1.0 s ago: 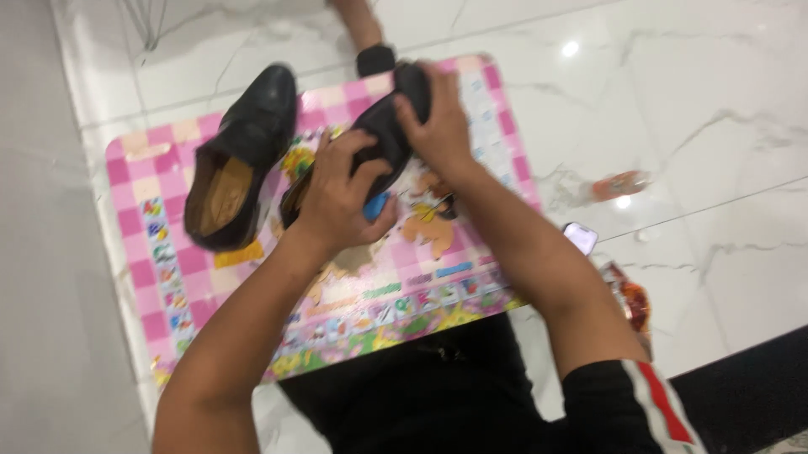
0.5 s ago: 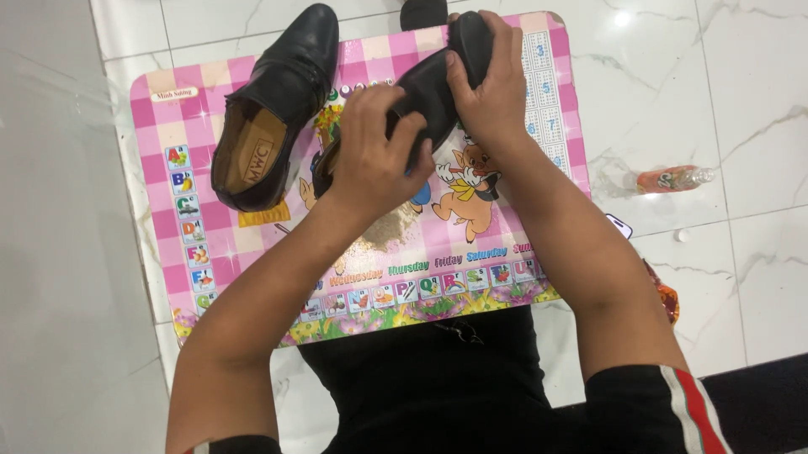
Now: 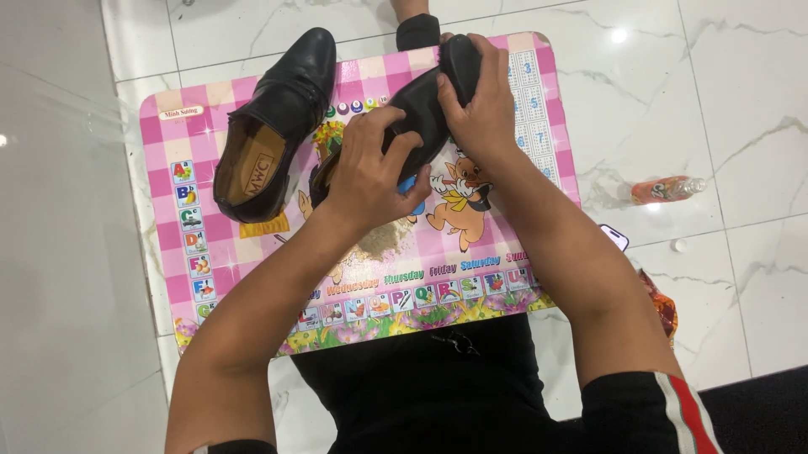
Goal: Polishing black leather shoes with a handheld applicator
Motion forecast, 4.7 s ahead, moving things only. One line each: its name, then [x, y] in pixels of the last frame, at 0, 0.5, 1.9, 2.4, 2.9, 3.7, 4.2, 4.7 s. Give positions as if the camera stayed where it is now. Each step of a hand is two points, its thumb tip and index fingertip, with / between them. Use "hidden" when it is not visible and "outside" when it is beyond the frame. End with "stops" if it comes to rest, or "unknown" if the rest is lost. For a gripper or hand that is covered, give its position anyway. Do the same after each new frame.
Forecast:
black oval polish applicator: [461, 68] [464, 64] [423, 104] [443, 88] [436, 105] [445, 91] [438, 106] [443, 105]
left hand: [425, 162]/[415, 140] [427, 169]/[418, 149] [391, 181]/[354, 121] [412, 167]/[353, 122] [414, 165]/[359, 125] [415, 164]/[365, 123] [421, 171]/[360, 120] [423, 177]/[366, 122]
right hand: [443, 76]/[471, 36] [446, 74]/[473, 30] [416, 103]/[438, 68] [427, 94]/[452, 65] [428, 104]/[451, 76] [427, 99]/[453, 67] [423, 112]/[447, 77] [429, 111]/[447, 77]

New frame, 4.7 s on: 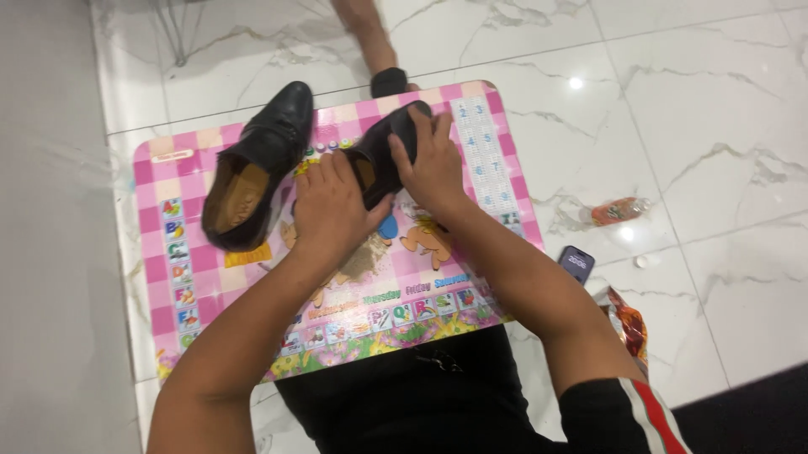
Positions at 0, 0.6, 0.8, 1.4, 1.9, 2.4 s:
black oval polish applicator: [405, 135] [415, 119] [400, 142] [391, 141] [414, 114] [394, 132]
right hand: [393, 140]/[407, 112] [401, 123]/[416, 103] [390, 140]/[403, 116] [384, 142]/[398, 114] [401, 120]/[417, 99] [385, 137]/[403, 105]

